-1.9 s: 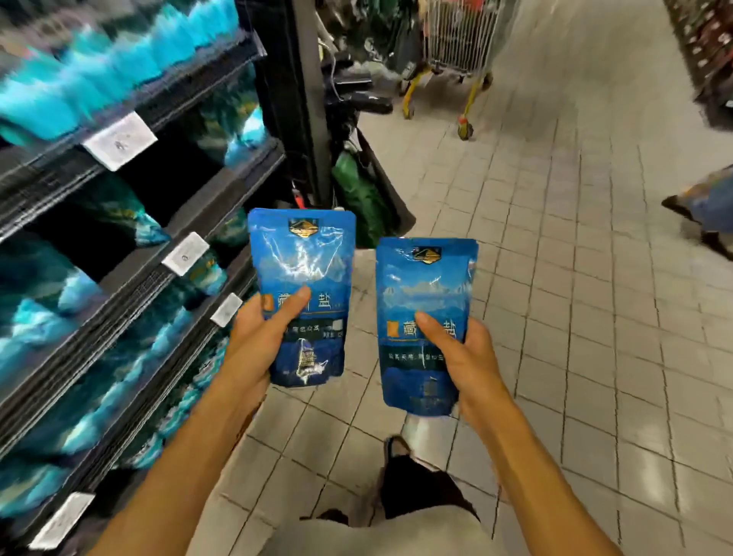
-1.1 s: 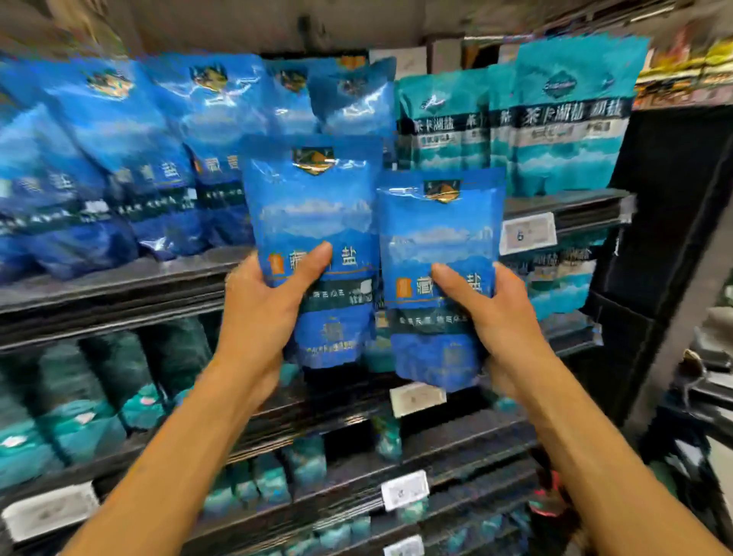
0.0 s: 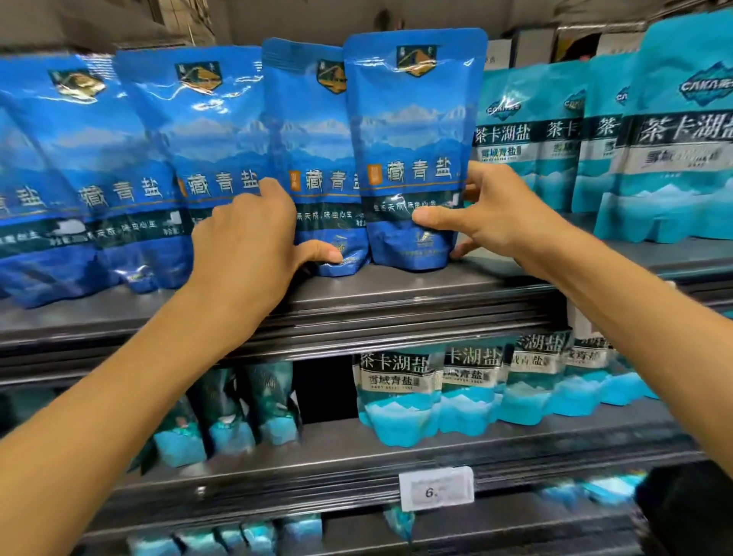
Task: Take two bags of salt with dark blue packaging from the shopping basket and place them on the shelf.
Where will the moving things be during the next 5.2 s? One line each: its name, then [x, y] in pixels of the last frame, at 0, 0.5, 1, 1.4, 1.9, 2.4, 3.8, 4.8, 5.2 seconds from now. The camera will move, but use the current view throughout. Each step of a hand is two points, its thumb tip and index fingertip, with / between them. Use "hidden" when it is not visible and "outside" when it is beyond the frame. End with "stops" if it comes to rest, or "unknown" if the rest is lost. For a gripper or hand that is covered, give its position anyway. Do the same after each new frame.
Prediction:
dark blue salt bag: [314, 158] [314, 156] [301, 176] [301, 176] hidden hidden hidden hidden hidden
dark blue salt bag: [412, 151] [410, 150] [401, 164] [401, 164] hidden hidden hidden hidden hidden
left hand: [348, 249]/[273, 210] [349, 248]/[270, 224] [229, 288]/[219, 317] outside outside unknown
right hand: [410, 213]/[411, 188] [407, 208]/[442, 194] [399, 283]/[408, 294] [317, 553]/outside outside outside unknown

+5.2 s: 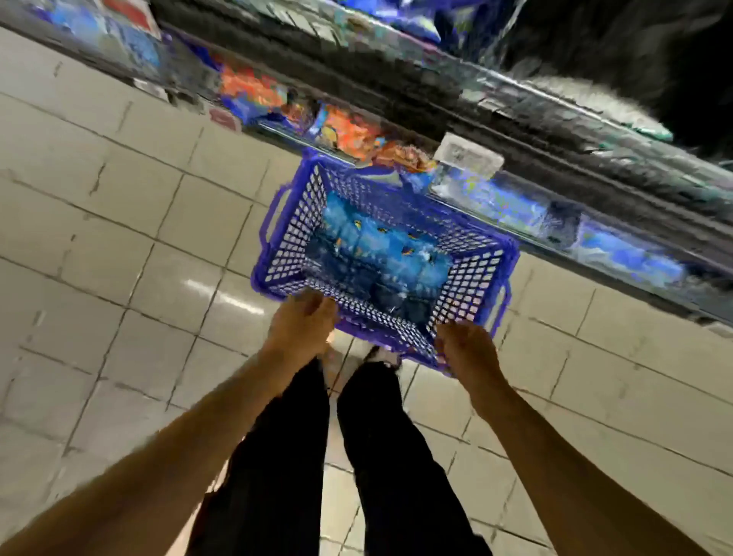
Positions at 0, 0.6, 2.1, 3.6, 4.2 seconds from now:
dark blue salt bag: [369, 261] [373, 250] [286, 300] hidden hidden
dark blue salt bag: [400, 276] [404, 271] [596, 496] hidden hidden
left hand: [333, 292]/[334, 315] [380, 275]/[345, 246] [296, 464]/[327, 326] unknown
right hand: [439, 325]/[435, 335] [391, 287]/[414, 288] outside/[522, 434] unknown

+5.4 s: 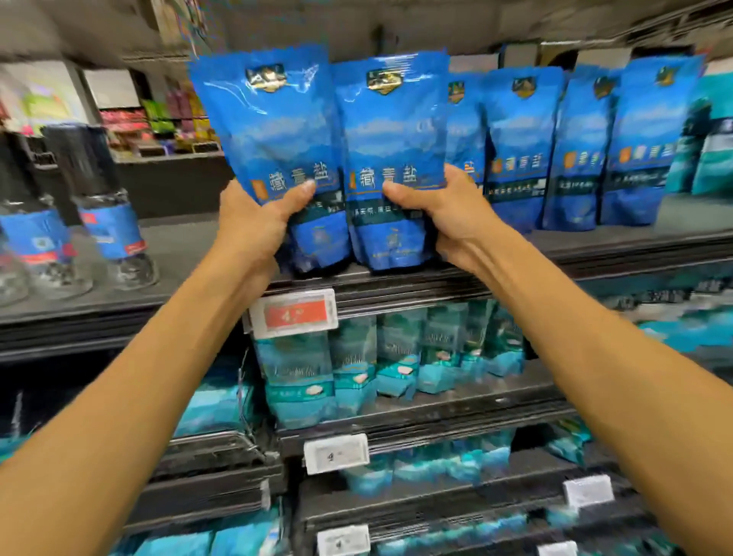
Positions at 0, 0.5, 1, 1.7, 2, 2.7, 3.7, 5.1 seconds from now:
left hand: [310, 194]/[296, 172] [325, 252]/[305, 220] [314, 241]/[274, 202] outside outside unknown
right hand: [384, 197]/[387, 179] [380, 236]/[403, 188] [389, 227]/[439, 200] outside outside outside outside outside

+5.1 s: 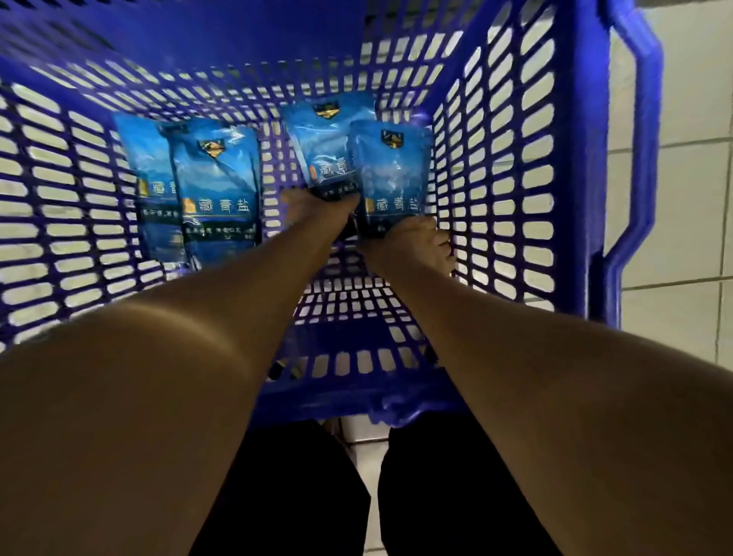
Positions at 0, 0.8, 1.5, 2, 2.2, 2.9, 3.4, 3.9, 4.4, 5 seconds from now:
left hand: [362, 191]/[332, 195] [170, 517]/[180, 410] unknown

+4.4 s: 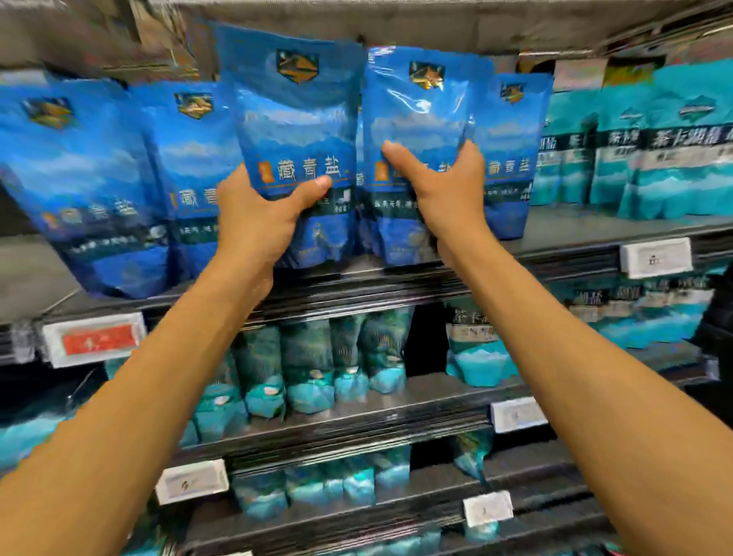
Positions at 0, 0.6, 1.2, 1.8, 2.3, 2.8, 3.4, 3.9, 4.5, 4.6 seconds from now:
dark blue salt bag: [295, 149] [323, 167] [302, 173] [309, 236] hidden hidden hidden hidden hidden hidden
dark blue salt bag: [419, 155] [409, 173] [392, 174] [382, 231] hidden hidden hidden hidden hidden hidden
left hand: [324, 185]/[307, 166] [340, 218]/[297, 201] [307, 230]/[263, 195] [236, 414]/[249, 426] outside unknown
right hand: [388, 151]/[417, 143] [389, 217]/[417, 198] [384, 213]/[421, 194] [355, 393]/[356, 397] outside outside unknown

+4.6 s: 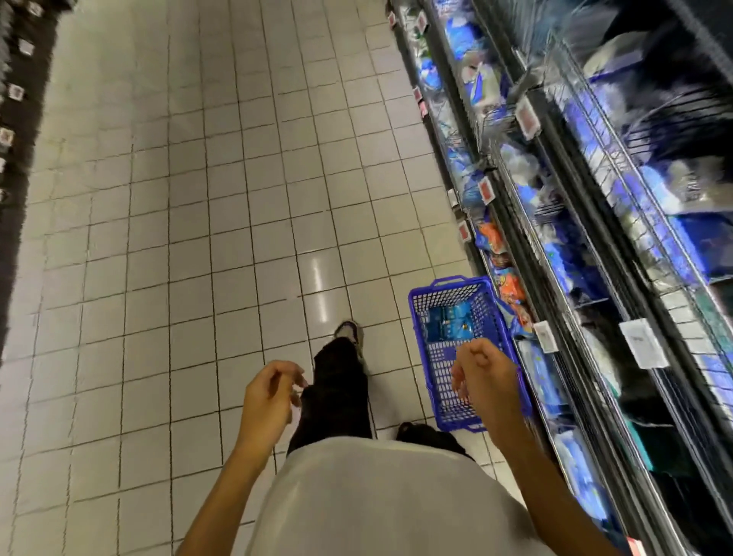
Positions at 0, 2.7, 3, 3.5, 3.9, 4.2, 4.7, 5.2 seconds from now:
dark blue salt bag: hidden [453, 316] [448, 318] [457, 324] [485, 341] [524, 390] outside outside
dark blue salt bag: [449, 328] [455, 352] [458, 354] [482, 347] [530, 370] [540, 547] outside outside
left hand: [289, 369]/[302, 376] [442, 322]/[440, 306] [437, 324]/[438, 312] [452, 330]/[455, 326] [499, 351]/[502, 351] [540, 398]/[539, 390] outside outside
right hand: [459, 348]/[457, 361] [449, 348]/[450, 350] [451, 349]/[451, 352] [471, 344]/[467, 337] [508, 370]/[514, 368] [513, 515]/[511, 513] outside outside

